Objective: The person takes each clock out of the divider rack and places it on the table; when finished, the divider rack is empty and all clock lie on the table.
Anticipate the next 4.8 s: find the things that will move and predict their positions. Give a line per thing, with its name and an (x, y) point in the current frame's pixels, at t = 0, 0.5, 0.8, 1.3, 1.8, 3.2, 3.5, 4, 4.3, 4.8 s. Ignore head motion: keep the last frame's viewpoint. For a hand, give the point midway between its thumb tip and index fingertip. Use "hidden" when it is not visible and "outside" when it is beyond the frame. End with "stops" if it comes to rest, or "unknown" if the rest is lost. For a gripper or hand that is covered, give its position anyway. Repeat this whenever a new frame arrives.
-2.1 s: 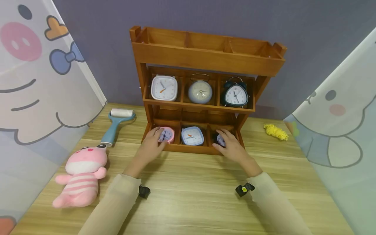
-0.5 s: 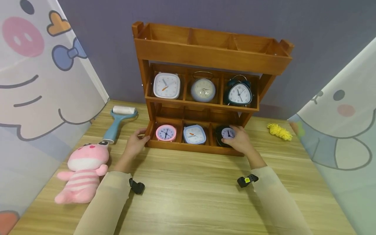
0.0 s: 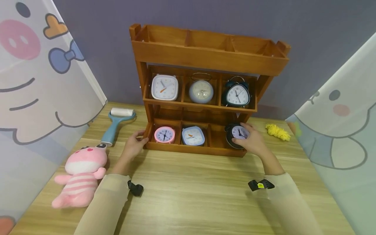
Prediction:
small black round alarm clock: (238, 134) (260, 140) (262, 141) (258, 138) stops
right hand: (239, 132) (262, 138) (264, 139) (260, 136) (259, 136) (214, 135) (197, 136) (190, 135) stops

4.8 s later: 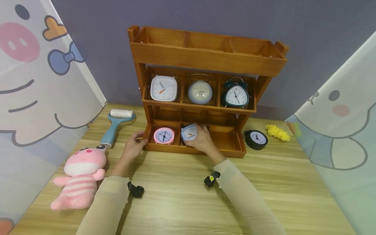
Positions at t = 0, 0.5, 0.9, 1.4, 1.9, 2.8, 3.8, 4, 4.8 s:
light blue square clock: (190, 133) (195, 132) (212, 137) (244, 143) (260, 155) (258, 158) (261, 159) stops
right hand: (190, 133) (194, 131) (213, 135) (247, 141) (265, 154) (263, 156) (250, 144) (238, 140) (179, 131)

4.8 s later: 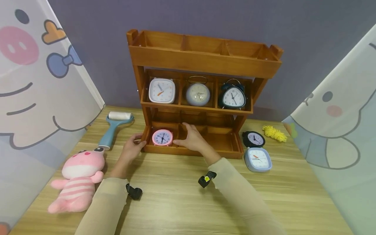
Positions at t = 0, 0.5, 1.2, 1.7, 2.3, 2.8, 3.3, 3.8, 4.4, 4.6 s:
pink twin-bell alarm clock: (162, 138) (162, 137) (160, 137) (160, 136) (161, 137) (163, 134) (169, 130) (191, 139) (226, 158) (230, 163)
right hand: (177, 133) (159, 136) (157, 138) (157, 137) (157, 137) (159, 134) (164, 131) (188, 140) (225, 159) (230, 165)

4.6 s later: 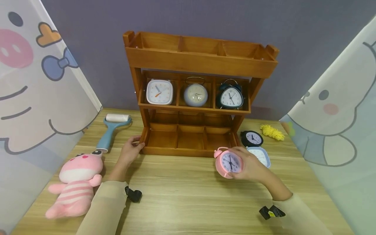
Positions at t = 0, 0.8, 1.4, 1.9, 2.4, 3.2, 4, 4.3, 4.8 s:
pink twin-bell alarm clock: (229, 163) (236, 173) stops
right hand: (229, 165) (235, 176) (235, 173) (236, 135) (234, 105) (230, 95) (230, 94) (232, 94) (234, 94)

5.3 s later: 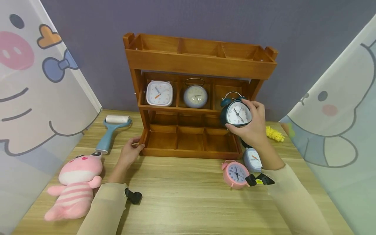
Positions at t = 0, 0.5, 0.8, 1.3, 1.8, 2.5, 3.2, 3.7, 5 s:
dark teal triangular alarm clock: (237, 114) (229, 140) (219, 153) (209, 168) stops
right hand: (236, 113) (226, 140) (216, 154) (206, 171) (204, 173) (206, 173) (206, 156) (202, 121) (193, 94)

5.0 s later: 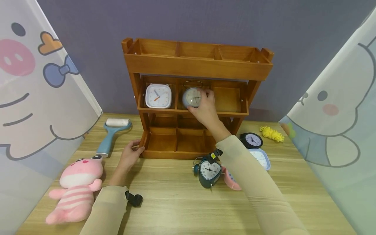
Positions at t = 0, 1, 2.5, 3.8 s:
round blue-grey clock with gold handle: (193, 99) (192, 97) (198, 120) (180, 170)
right hand: (192, 96) (190, 95) (198, 119) (175, 171)

